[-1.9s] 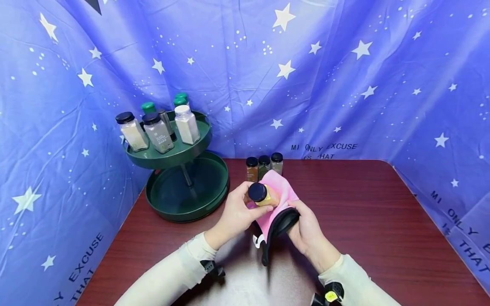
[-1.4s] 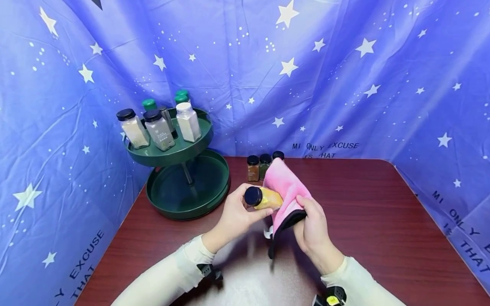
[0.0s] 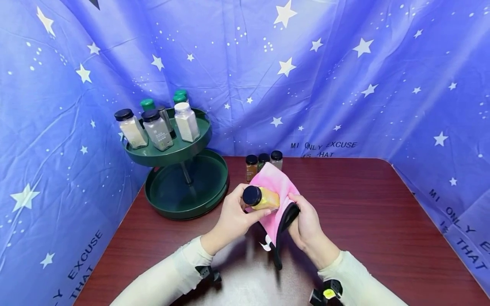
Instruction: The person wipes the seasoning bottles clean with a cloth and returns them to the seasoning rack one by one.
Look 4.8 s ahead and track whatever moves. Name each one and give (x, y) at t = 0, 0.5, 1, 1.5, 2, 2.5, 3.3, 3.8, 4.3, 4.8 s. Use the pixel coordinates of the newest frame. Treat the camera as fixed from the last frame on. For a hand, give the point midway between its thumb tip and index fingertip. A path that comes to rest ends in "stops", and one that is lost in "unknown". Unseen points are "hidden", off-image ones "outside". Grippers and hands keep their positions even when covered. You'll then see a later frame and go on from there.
yellow spice jar with black lid: (261, 197) (257, 189) (266, 195) (258, 189) (229, 186) (200, 182) (176, 183) (168, 184) stops
pink cloth with black edge: (278, 200) (278, 208) (282, 203) (280, 208) (288, 204) (293, 203) stops
left hand: (271, 203) (269, 193) (277, 200) (269, 193) (236, 188) (206, 184) (182, 184) (174, 185) stops
right hand: (291, 193) (295, 200) (295, 198) (298, 202) (308, 203) (314, 203) stops

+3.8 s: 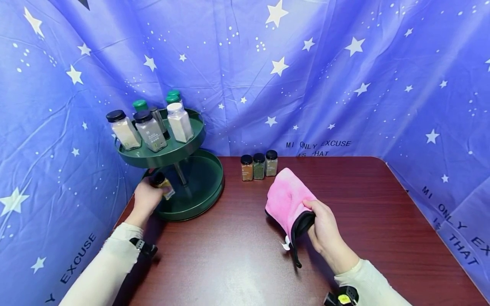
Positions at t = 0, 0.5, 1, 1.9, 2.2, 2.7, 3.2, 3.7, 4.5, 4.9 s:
left hand: (168, 186) (167, 187) (166, 186) (169, 171) (179, 167) (206, 175) (224, 173) (238, 167) (249, 164) (252, 163)

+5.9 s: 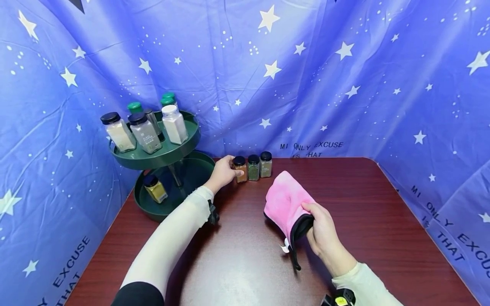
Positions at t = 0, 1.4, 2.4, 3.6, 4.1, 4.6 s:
orange-brown spice jar with black lid: (240, 169) (247, 198) (252, 214) (250, 218) (251, 219) (251, 221)
pink cloth with black edge: (288, 207) (289, 207) (282, 205) (255, 209) (244, 204) (255, 206)
left hand: (246, 166) (255, 199) (259, 214) (260, 220) unknown
right hand: (309, 207) (309, 206) (302, 205) (262, 205) (251, 219) (265, 207)

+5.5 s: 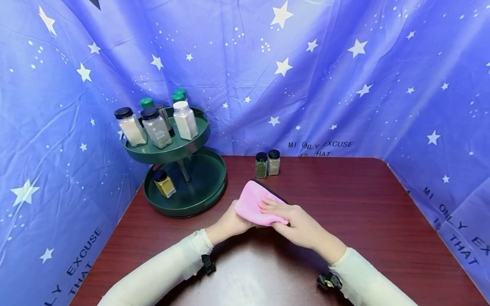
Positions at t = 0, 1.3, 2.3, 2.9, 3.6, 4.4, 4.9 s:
pink cloth with black edge: (259, 204) (258, 203) (271, 202) (274, 211) (274, 210) (275, 209) (276, 202)
right hand: (271, 216) (271, 215) (280, 201) (284, 209) (285, 208) (286, 206) (288, 197)

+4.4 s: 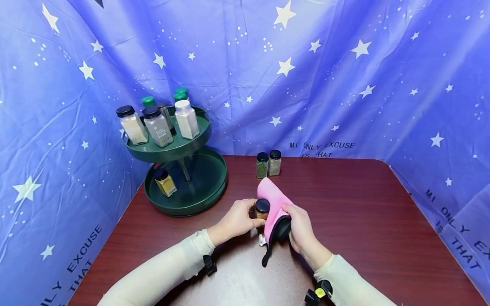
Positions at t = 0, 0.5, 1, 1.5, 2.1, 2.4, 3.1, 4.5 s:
pink cloth with black edge: (276, 209) (277, 203) (277, 204) (277, 203) (277, 199) (275, 200) (274, 205) (271, 209)
right hand: (287, 206) (289, 197) (288, 198) (288, 197) (288, 196) (284, 198) (286, 200) (283, 204)

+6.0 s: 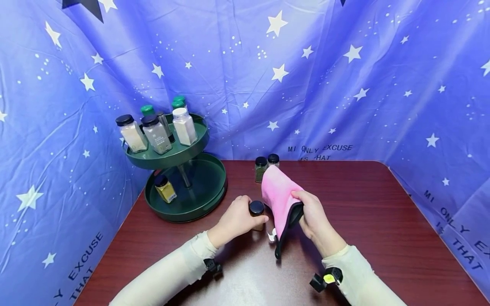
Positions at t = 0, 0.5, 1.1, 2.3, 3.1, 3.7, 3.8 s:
pink cloth with black edge: (283, 201) (282, 201) (278, 202) (268, 205) (271, 207) (275, 203) (276, 202)
right hand: (298, 194) (297, 195) (293, 197) (281, 203) (284, 205) (290, 197) (292, 196)

